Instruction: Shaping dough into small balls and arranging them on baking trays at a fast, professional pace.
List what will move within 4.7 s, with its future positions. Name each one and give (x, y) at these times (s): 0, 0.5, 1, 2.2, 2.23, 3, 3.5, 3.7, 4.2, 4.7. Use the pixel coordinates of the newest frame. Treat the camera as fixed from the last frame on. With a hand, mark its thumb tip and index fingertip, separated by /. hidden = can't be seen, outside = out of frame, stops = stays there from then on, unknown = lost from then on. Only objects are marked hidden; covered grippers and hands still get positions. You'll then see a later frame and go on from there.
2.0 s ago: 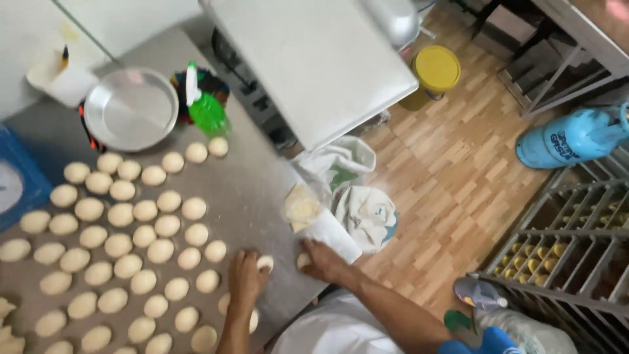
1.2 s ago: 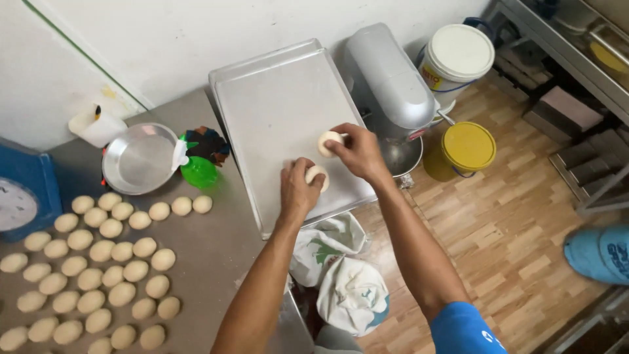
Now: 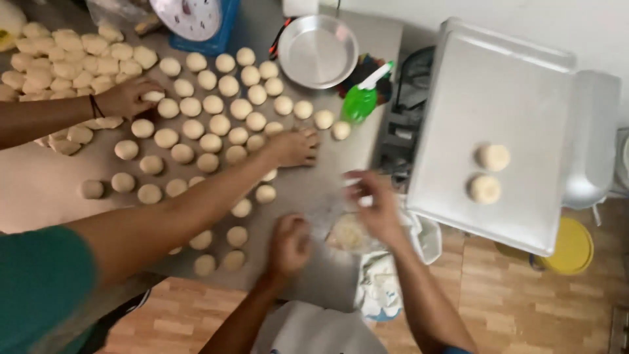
dough ball: hidden (235, 200) (274, 208) (289, 202) (288, 201) (286, 198) (289, 201) (290, 202) (332, 206) (466, 175)
dough ball: hidden (255, 196) (351, 235) (307, 250) (307, 250) (307, 250) (313, 257) (316, 259) (323, 267) (498, 249)
left hand: (310, 236)/(308, 225) (240, 202)/(230, 192) (280, 214)/(268, 200) (292, 186)/(294, 182) (292, 184)/(295, 183) (276, 163)/(281, 164) (310, 179)/(311, 178) (298, 169)/(306, 178) (331, 211)/(328, 203) (470, 174)/(467, 161)
right hand: (351, 194)/(352, 174) (250, 202)/(257, 194) (342, 238)/(357, 230) (329, 246)/(333, 243) (336, 245)/(339, 243) (304, 207)/(307, 227) (292, 225)/(306, 206) (302, 230)/(311, 211) (328, 275)/(331, 266) (501, 257)/(514, 241)

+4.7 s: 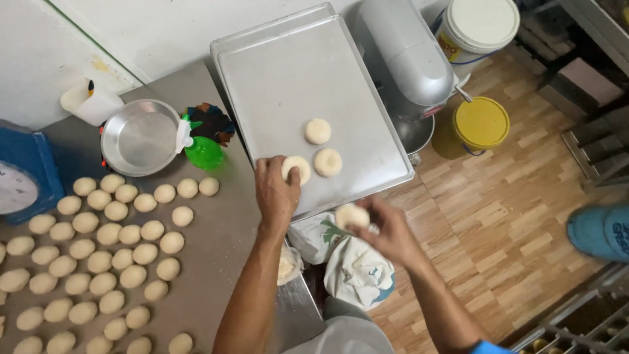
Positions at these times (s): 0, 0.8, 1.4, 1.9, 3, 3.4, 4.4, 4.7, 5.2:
dough ball: (352, 217) (284, 142) stops
dough ball: hidden hidden hidden outside outside (209, 328) (207, 287) (198, 291) (180, 329)
dough ball: hidden hidden hidden outside (280, 271) (243, 312) (264, 323) (273, 329) (249, 325)
left hand: (295, 169)/(285, 160) (321, 197)/(299, 169) (238, 283)/(237, 273) outside outside (197, 334)/(204, 320) (202, 298)/(209, 284) (180, 299)/(189, 282) (172, 343)/(168, 322)
right hand: (346, 230)/(350, 207) (275, 132)/(266, 104) (237, 202)/(227, 189) outside/(140, 353) (259, 297)/(263, 288) (215, 336)/(223, 326) (242, 341)/(249, 318) (250, 351)/(259, 325) (224, 352)/(229, 326)

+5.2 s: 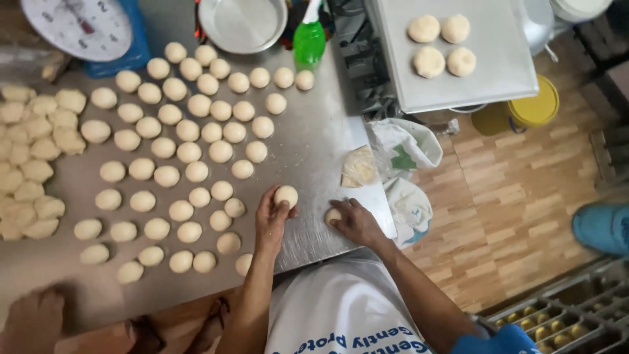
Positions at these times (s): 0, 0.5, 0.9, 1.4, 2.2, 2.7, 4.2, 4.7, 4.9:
dough ball: (286, 197) (280, 226) hidden hidden (262, 238) stops
dough ball: (276, 103) (276, 103) (276, 103) (290, 114) (325, 158) (329, 160) (300, 162) (291, 153) (289, 157)
dough ball: (305, 80) (305, 80) (305, 80) (316, 84) (372, 169) (366, 163) (332, 147) hidden hidden
left hand: (286, 202)/(277, 187) (275, 233)/(266, 211) (295, 126)/(288, 110) (305, 104)/(291, 100) (331, 155)/(323, 144) (329, 154)/(330, 144) (309, 157)/(297, 131) (308, 109)/(306, 97) (299, 109)/(302, 105)
right hand: (331, 222)/(332, 203) (330, 232)/(327, 204) (324, 119)/(325, 99) (321, 79)/(331, 73) (371, 176)/(375, 160) (368, 166)/(378, 149) (337, 151)/(334, 124) (324, 87)/(323, 73) (329, 103)/(330, 102)

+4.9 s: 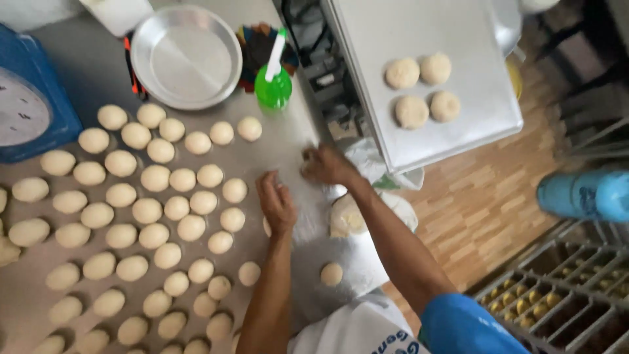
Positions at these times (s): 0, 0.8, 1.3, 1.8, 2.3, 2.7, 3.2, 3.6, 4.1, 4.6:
dough ball: (269, 226) (269, 230) (285, 230) (455, 78) (457, 69) (482, 61) (470, 66) stops
dough ball: hidden hidden (317, 183) (525, 105) (507, 99) (502, 103) (480, 105) stops
dough ball: (234, 191) (234, 191) (234, 191) (234, 191) (234, 191) (234, 191) (231, 190) (254, 206) (281, 224) (312, 224)
dough ball: (250, 129) (250, 129) (250, 129) (250, 129) (250, 129) (250, 129) (250, 129) (248, 127) (312, 172) (359, 225)
left hand: (275, 183)/(277, 174) (280, 181)/(286, 175) (288, 223)/(285, 219) (487, 75)/(485, 55) (496, 52)/(491, 41) (532, 76)/(519, 63) (285, 163)/(282, 160) (242, 193)/(236, 183) (277, 216)/(264, 212) (317, 222)/(315, 217)
right hand: (307, 165)/(307, 160) (284, 146)/(293, 126) (329, 186)/(324, 180) (523, 118)/(528, 98) (519, 100)/(519, 79) (522, 93)/(517, 64) (386, 174)/(371, 153) (240, 130)/(234, 110) (309, 175)/(306, 154) (361, 236)/(366, 227)

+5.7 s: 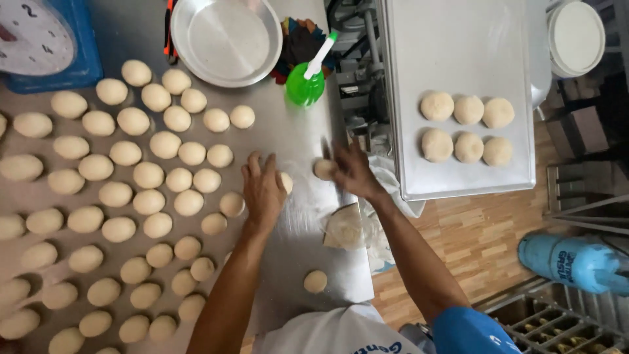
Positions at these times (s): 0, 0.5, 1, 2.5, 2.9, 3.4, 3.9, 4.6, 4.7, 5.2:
dough ball: (282, 183) (266, 187) (278, 190) (456, 59) (465, 58) (458, 61) stops
dough ball: (324, 169) (323, 172) (321, 176) (456, 18) stops
dough ball: (220, 155) (220, 155) (220, 155) (220, 155) (220, 155) (220, 155) (185, 155) (286, 227) (292, 229) (317, 227)
dough ball: (242, 117) (242, 117) (242, 117) (242, 117) (242, 117) (242, 117) (235, 116) (350, 217) (352, 236) (351, 233)
left hand: (278, 172)/(276, 160) (293, 142)/(292, 136) (288, 189)/(280, 177) (517, 81)/(498, 59) (523, 80)/(507, 56) (268, 164)/(259, 154) (228, 164)/(211, 157) (281, 222)/(283, 212) (287, 227)/(291, 214) (316, 225)/(319, 212)
right hand: (332, 171)/(332, 142) (318, 125)/(325, 111) (329, 179)/(326, 169) outside outside (407, 191)/(387, 170) (219, 115)/(229, 110) (340, 226)/(350, 206) (342, 245)/(351, 226) (337, 241)/(357, 229)

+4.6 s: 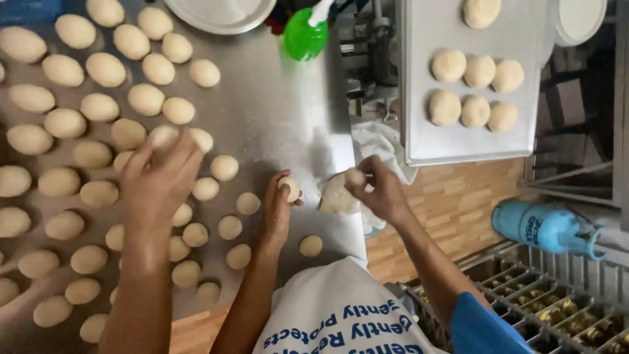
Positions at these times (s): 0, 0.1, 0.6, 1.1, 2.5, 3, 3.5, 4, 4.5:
dough ball: (288, 189) (294, 191) (320, 189) (283, 163) (286, 149) (457, 6) outside outside outside
dough ball: (355, 179) (355, 199) (357, 195) (336, 149) (329, 164) (540, 162) outside outside outside
left hand: (286, 183)/(286, 172) (292, 187)/(295, 175) (322, 186)/(324, 173) (297, 164)/(287, 151) (298, 153)/(291, 147) outside (513, 26)/outside (499, 28)/outside (499, 26)/outside
right hand: (347, 187)/(357, 167) (347, 206)/(357, 188) (344, 202)/(365, 191) (333, 159)/(336, 140) (342, 174)/(339, 166) (558, 170)/(559, 158) outside outside outside

